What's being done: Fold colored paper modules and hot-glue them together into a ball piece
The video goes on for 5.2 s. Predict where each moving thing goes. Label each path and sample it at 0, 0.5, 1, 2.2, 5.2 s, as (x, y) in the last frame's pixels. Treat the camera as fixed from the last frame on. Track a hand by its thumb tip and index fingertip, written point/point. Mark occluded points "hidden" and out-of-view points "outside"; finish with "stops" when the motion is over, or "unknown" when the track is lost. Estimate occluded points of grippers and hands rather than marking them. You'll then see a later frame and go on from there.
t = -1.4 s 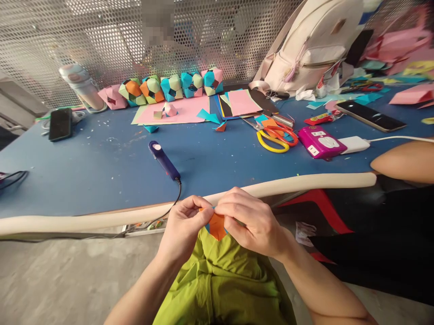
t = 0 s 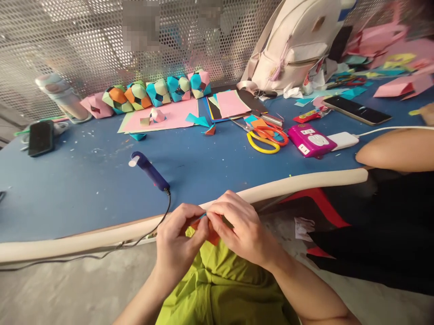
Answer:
orange and blue folded paper piece: (210, 228) (205, 221) (209, 214) (210, 218) (183, 136)
left hand: (202, 217)/(205, 221) (204, 214)/(204, 220) (204, 213)/(198, 220) (202, 223)/(206, 222) (101, 261)/(100, 260)
right hand: (212, 213)/(206, 222) (215, 212)/(212, 221) (218, 209)/(213, 214) (218, 221)/(215, 213) (145, 186)/(162, 182)

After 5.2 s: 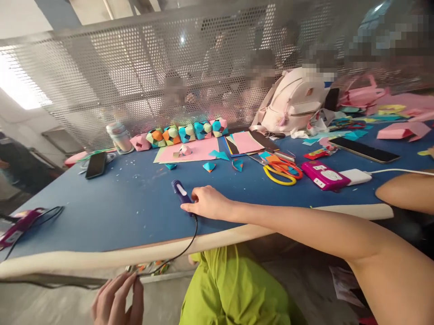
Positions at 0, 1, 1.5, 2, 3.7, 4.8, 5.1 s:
dark blue hot glue gun: (183, 194) (126, 152) (133, 160) stops
pink-topped bunch of paper sheets: (246, 142) (246, 142) (246, 142) (246, 142) (246, 141) (264, 129) (265, 129)
left hand: (135, 279)/(138, 277) (91, 166)/(92, 168) (101, 176)/(104, 179) (144, 175)/(143, 169) (207, 152)/(210, 152) (212, 160)/(214, 157) (240, 152)/(240, 154)
right hand: (181, 208)/(193, 205) (119, 163)/(128, 162) (125, 171)/(134, 169) (237, 152)/(235, 154) (261, 151)/(256, 152) (270, 140)/(260, 136) (271, 137)/(263, 135)

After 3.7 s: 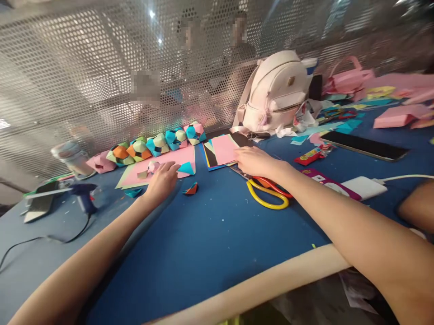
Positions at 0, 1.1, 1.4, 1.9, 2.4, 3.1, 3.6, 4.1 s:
light green paper strip: hidden (230, 148) (230, 148) (231, 148) (228, 149) (224, 152) (212, 186) (198, 207)
pink-topped bunch of paper sheets: (226, 149) (245, 133) (246, 132) (246, 134) (244, 133) (241, 138) (235, 148) (233, 153)
left hand: (177, 171)/(182, 170) (178, 185)/(182, 179) (215, 168)/(217, 168) (224, 159)/(225, 163) (222, 161)/(221, 164) (215, 161)/(212, 166) (182, 205)/(190, 204) (171, 224)/(182, 225)
right hand: (241, 162)/(237, 163) (251, 148)/(239, 143) (251, 145)/(242, 141) (252, 144)/(243, 143) (253, 143)/(245, 142) (248, 146)/(237, 144) (232, 162)/(230, 166) (212, 177)/(212, 171)

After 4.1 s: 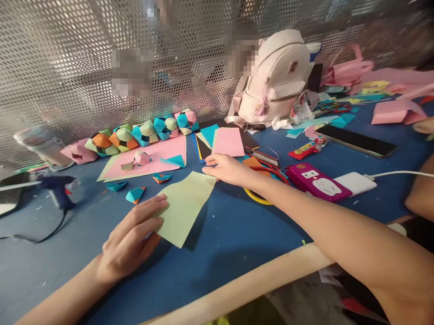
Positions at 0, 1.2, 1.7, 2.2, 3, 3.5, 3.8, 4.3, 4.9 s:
black smartphone in a dark teal case: (10, 193) (10, 193) outside outside (167, 192) (164, 192) (163, 193) (155, 203) (144, 202)
light green paper strip: (184, 206) hidden hidden (215, 201) (220, 200) stops
left hand: (154, 223)/(166, 224) outside unknown

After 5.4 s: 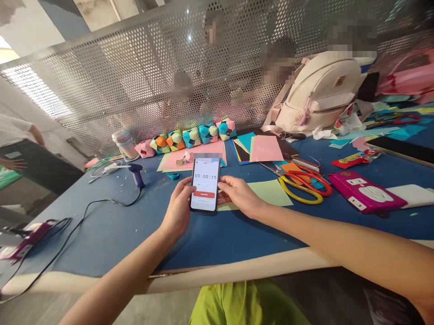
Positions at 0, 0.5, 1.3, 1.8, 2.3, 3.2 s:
black smartphone in a dark teal case: (205, 184) (180, 187) (94, 172) (99, 173) (105, 173) (105, 173)
left hand: (197, 186)/(196, 177) (197, 212)/(168, 184) (104, 169)/(95, 169) unknown
right hand: (215, 184)/(211, 185) (187, 191)/(185, 194) (202, 254)/(192, 255) unknown

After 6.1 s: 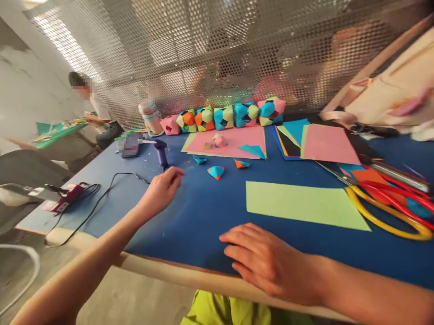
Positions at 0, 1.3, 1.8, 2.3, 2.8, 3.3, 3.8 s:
light green paper strip: (303, 204) (303, 204) (303, 204) (303, 204) (288, 196) (284, 198) (257, 204)
left hand: (180, 177)/(185, 175) (242, 196)/(251, 193) (243, 197)/(251, 195) (244, 198)/(250, 193) (256, 210)/(253, 191) (248, 199)/(247, 185) (234, 184)/(234, 180)

